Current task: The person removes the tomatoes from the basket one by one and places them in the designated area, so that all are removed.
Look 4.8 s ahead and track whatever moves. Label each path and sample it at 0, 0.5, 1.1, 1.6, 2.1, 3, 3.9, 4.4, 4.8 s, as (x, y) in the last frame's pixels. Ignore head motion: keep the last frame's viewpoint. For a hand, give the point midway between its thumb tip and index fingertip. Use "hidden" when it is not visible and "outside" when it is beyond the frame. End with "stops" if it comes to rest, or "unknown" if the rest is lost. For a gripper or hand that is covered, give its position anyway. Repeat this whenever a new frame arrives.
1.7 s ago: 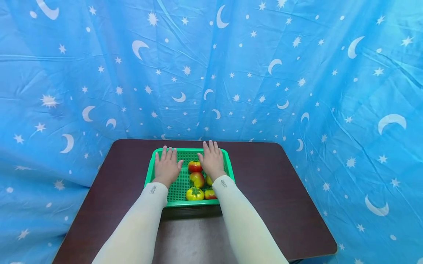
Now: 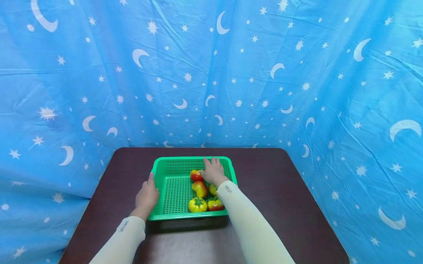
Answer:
yellow-red tomato: hidden hidden (214, 174) (213, 175) (213, 175) (213, 156) (234, 154) (239, 157) (242, 160)
right hand: (197, 165) (199, 173) (206, 174) (206, 176) (206, 176) (207, 157) (229, 154) (234, 158) (237, 161)

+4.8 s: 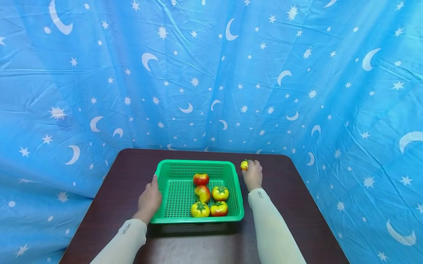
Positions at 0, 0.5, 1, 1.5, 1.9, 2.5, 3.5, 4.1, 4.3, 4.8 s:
yellow-red tomato: (246, 166) (246, 171) (244, 178) (243, 183) (245, 183) (245, 185) stops
right hand: (241, 166) (242, 171) (240, 178) (238, 183) (241, 184) (241, 183) (244, 173) (227, 155) (220, 154) (207, 155)

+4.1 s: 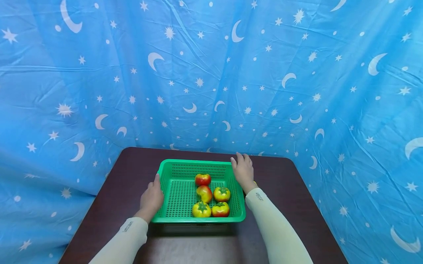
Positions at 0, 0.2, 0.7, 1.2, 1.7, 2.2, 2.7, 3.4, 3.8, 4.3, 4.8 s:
right hand: (230, 156) (223, 154) (210, 155) (197, 161) (191, 167) (190, 170) (188, 178) (189, 186) (192, 182) (193, 181) (196, 180)

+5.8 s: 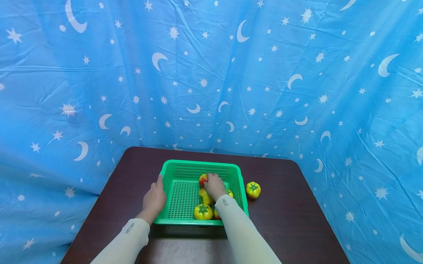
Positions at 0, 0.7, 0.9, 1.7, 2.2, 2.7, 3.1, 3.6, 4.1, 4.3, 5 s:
red-yellow tomato: (206, 180) (206, 180) (206, 178) (210, 165) (222, 159) (232, 157) (241, 158) (247, 161) (255, 164) (258, 165) (265, 176)
right hand: (200, 179) (201, 178) (200, 177) (205, 165) (217, 159) (227, 158) (236, 158) (243, 161) (251, 164) (254, 165) (262, 176)

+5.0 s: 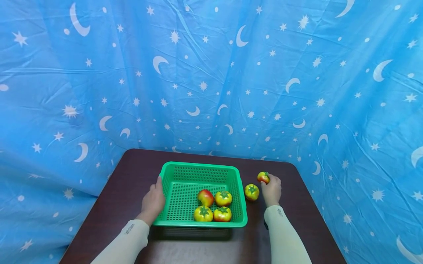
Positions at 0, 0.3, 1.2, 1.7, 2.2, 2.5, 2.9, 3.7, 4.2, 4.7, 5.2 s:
red-yellow tomato: (264, 178) (264, 181) (266, 188) (265, 192) stops
right hand: (261, 178) (261, 181) (263, 188) (263, 193) (262, 193) (262, 194) (261, 192) (260, 181) (244, 168) (232, 165) (220, 168)

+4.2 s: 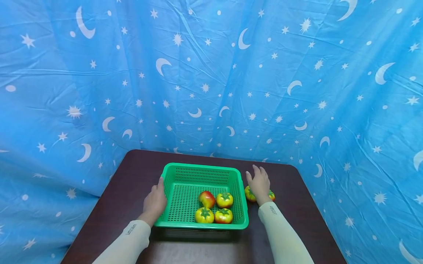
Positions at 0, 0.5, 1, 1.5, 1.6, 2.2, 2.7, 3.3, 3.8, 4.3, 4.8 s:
right hand: (246, 170) (233, 166) (221, 169) (211, 175) (210, 177) (206, 185) (204, 191) (202, 200) (203, 205) (204, 201) (209, 197)

